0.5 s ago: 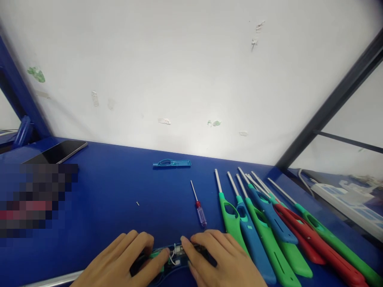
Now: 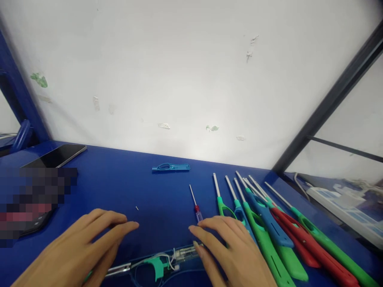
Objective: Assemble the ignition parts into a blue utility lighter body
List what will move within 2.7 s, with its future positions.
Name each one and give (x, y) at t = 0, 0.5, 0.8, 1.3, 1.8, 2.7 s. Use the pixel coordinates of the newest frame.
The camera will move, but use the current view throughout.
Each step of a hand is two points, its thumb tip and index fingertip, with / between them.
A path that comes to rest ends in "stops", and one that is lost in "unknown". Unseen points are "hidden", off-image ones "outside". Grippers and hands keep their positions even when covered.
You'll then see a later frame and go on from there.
blue lighter casing half: (171, 168) (171, 168) (169, 168) (177, 223) (163, 265) (162, 268)
right hand: (197, 234)/(185, 229) (177, 178)/(174, 166) (174, 182)/(173, 172) (180, 235)/(170, 209) (160, 285)/(168, 248) (156, 285)/(165, 246)

